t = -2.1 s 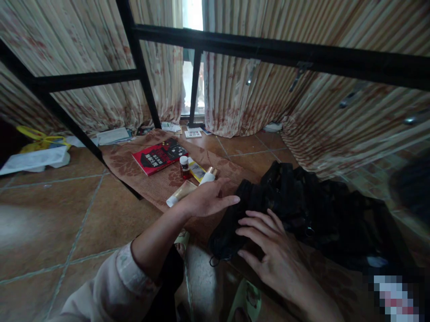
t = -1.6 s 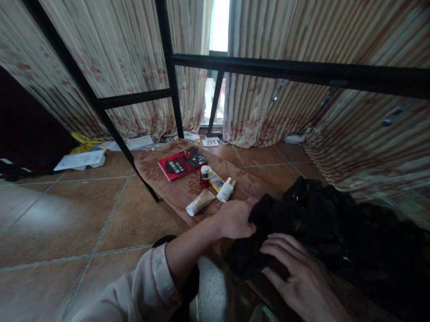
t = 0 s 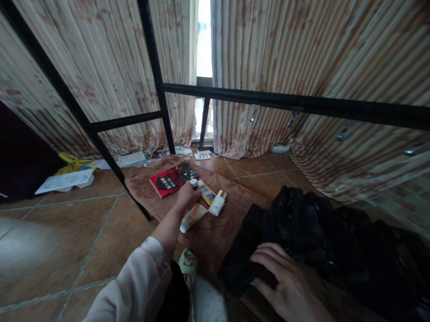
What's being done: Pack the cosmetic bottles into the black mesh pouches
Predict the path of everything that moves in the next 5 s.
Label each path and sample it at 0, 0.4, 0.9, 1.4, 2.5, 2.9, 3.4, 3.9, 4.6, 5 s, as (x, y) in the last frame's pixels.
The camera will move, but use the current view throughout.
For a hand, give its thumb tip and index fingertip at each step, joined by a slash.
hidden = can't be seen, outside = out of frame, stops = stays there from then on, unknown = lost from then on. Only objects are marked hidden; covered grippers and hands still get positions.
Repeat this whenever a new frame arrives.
amber bottle with patterned label: (194, 188) (221, 191) (232, 200) (235, 202) (295, 247) (314, 258) (322, 274) (305, 260) (296, 257) (290, 258)
white bottle cap: (193, 182) (211, 177) (232, 181) (236, 184) (302, 221) (351, 248) (364, 265) (344, 253) (337, 254) (338, 258)
left hand: (203, 193)/(198, 186) (222, 191)/(221, 184) (234, 192)/(238, 190) (239, 195)/(242, 194) (293, 264)/(308, 233) (318, 277)/(307, 249) (313, 269)/(312, 269) (300, 258)/(298, 257) (290, 254)/(290, 257) (284, 257)/(289, 256)
right hand: (259, 275)/(250, 264) (259, 276)/(249, 263) (258, 275)/(250, 265) (257, 274)/(250, 265) (299, 236)/(289, 238) (346, 234)/(328, 252) (349, 252)/(331, 258) (357, 259)/(336, 241) (342, 267)/(335, 228) (333, 269)/(319, 244)

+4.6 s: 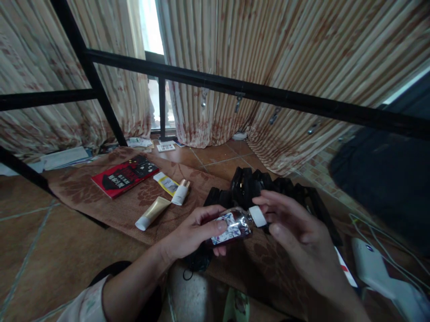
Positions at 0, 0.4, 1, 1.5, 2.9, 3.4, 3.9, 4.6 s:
amber bottle with patterned label: (232, 226) (227, 228) (227, 228) (222, 229) (208, 261) (197, 255) (240, 234) (228, 232)
white bottle cap: (257, 216) (256, 219) (254, 220) (253, 222) hidden hidden hidden (261, 228)
left hand: (230, 225)/(235, 227) (226, 229)/(234, 227) (225, 231)/(233, 226) (219, 229)/(229, 228) (177, 284)/(223, 257) (163, 304)/(216, 271) (221, 246)/(236, 227) (225, 234)/(234, 231)
right hand: (265, 224)/(262, 196) (260, 227)/(250, 211) (253, 219)/(249, 216) (258, 238)/(246, 211) unknown

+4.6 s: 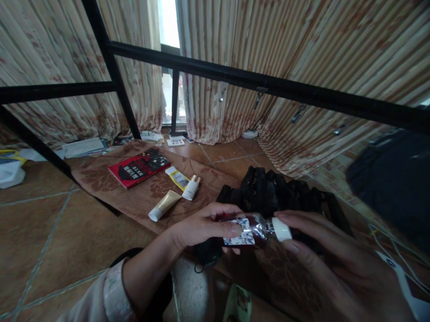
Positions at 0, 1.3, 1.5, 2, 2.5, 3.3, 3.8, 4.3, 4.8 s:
amber bottle with patterned label: (245, 231) (244, 230) (244, 227) (245, 226) (243, 224) (250, 224) (254, 225) (251, 219) (250, 211)
white bottle cap: (282, 230) (278, 228) (276, 224) (276, 223) (275, 218) (278, 214) (278, 210) (271, 206) (267, 194)
left hand: (244, 233)/(251, 230) (248, 233)/(250, 229) (247, 230)/(250, 228) (250, 233)/(250, 226) (249, 232)/(251, 223) (255, 233)/(255, 222) (261, 239)/(258, 226) (257, 234)/(254, 218) (252, 215)/(252, 210)
right hand: (289, 244)/(278, 220) (281, 216)/(274, 235) (303, 219)/(279, 208) (290, 212)/(279, 231) (272, 221)/(268, 217) (292, 218)/(273, 195) (285, 207)/(268, 199) (279, 202)/(262, 200) (273, 211)/(260, 194)

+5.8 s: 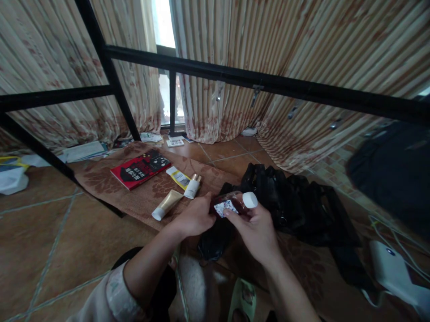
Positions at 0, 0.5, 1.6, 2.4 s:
amber bottle with patterned label: (230, 206) (234, 220) (222, 216) hidden
white bottle cap: (250, 199) (236, 212) (225, 210) hidden
left hand: (216, 216)/(222, 204) (207, 213)/(218, 203) (210, 214)/(217, 208) (223, 205)/(218, 198)
right hand: (226, 210)/(228, 200) (231, 225)/(232, 220) (226, 215)/(223, 212) (238, 203)/(235, 200)

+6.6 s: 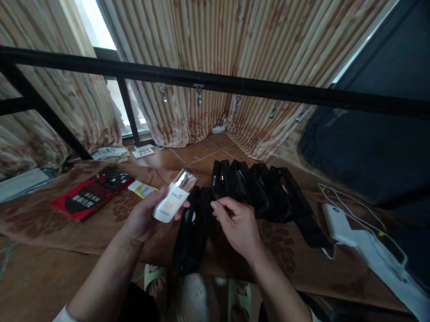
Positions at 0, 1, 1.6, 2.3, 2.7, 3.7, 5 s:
white bottle with gold cap: (174, 197) (194, 220) (204, 219) stops
left hand: (171, 190)/(185, 193) (189, 212)/(205, 220) (196, 245)/(212, 227) (195, 253)/(213, 226) (195, 253)/(214, 225) (195, 254)/(214, 225) (197, 247)/(215, 223)
right hand: (214, 204)/(212, 214) (210, 205)/(209, 193) stops

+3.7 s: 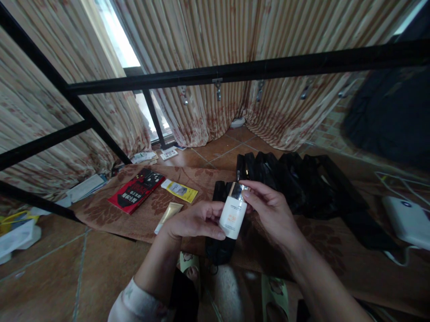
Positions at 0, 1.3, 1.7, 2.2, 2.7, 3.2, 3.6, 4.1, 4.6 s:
white bottle with gold cap: (234, 211) (234, 212) (233, 212) (230, 213) (230, 212) (230, 213) (230, 212) (239, 208) (245, 200)
left hand: (229, 243)/(245, 217) (230, 237)/(245, 215) (230, 237)/(245, 215) (229, 236)/(243, 215) (229, 236)/(242, 215) (230, 237)/(243, 214) (230, 238)/(245, 217) (229, 222)/(239, 208) (222, 214)/(227, 185)
right hand: (242, 192)/(238, 184) (241, 192)/(238, 183) (241, 193)/(237, 185) (239, 194)/(235, 187) (239, 194)/(235, 187) (239, 195)/(236, 187) (240, 194)/(236, 186) (237, 196)/(239, 187) (255, 197)/(255, 174)

